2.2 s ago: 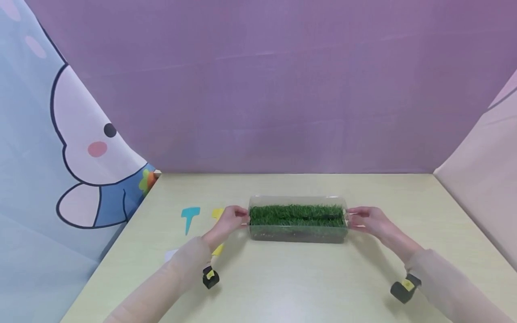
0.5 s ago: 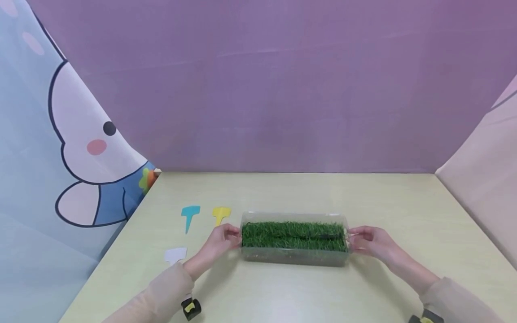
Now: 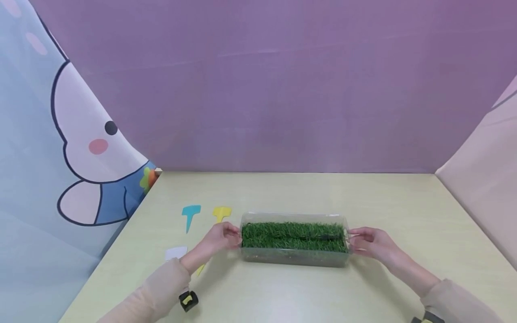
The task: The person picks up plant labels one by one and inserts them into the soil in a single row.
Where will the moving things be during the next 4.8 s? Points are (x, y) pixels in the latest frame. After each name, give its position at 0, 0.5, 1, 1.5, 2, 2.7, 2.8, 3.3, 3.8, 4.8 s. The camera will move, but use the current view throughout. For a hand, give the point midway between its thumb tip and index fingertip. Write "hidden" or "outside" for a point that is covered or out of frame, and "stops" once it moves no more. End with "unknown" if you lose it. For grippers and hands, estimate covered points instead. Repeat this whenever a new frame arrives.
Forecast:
yellow plant label: (222, 214) (222, 214) (222, 214) (222, 214) (222, 214) (224, 213) (223, 213) (220, 212) (218, 212) (225, 201)
left hand: (237, 238) (232, 222) (226, 213) (224, 211) (223, 212) (222, 213) (221, 213) (217, 211) (217, 205) (225, 195)

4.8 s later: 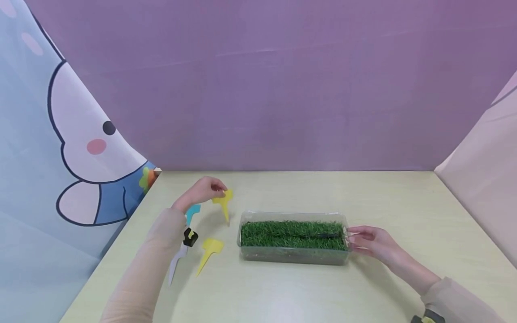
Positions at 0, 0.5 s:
yellow plant label: (224, 199) (231, 185)
left hand: (224, 193) (232, 180)

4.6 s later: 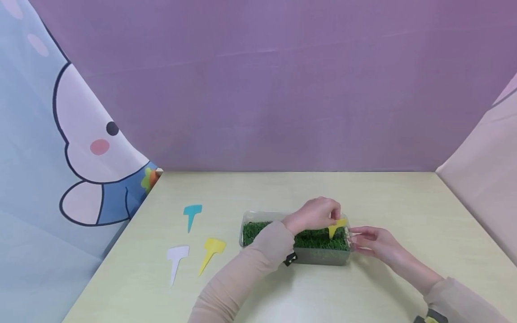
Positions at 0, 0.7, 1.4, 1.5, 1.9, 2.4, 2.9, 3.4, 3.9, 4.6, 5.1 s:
left hand: (336, 223) (337, 225) (337, 225) (337, 226) (338, 227) (330, 224) (308, 226) (281, 221) (262, 217) (238, 221) (221, 235)

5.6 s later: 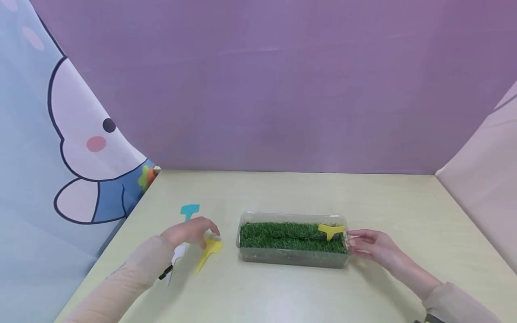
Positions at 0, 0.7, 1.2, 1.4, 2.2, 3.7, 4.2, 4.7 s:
yellow plant label: (212, 249) (212, 249) (211, 249) (212, 249) (212, 248) (218, 232) (219, 221) (236, 209)
left hand: (210, 243) (209, 246) (210, 248) (209, 248) (209, 246) (215, 226) (217, 215) (233, 204)

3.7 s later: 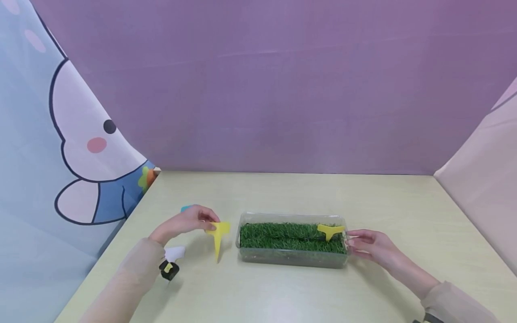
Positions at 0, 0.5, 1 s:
yellow plant label: (218, 231) (220, 220) (236, 208)
left hand: (215, 227) (217, 215) (233, 205)

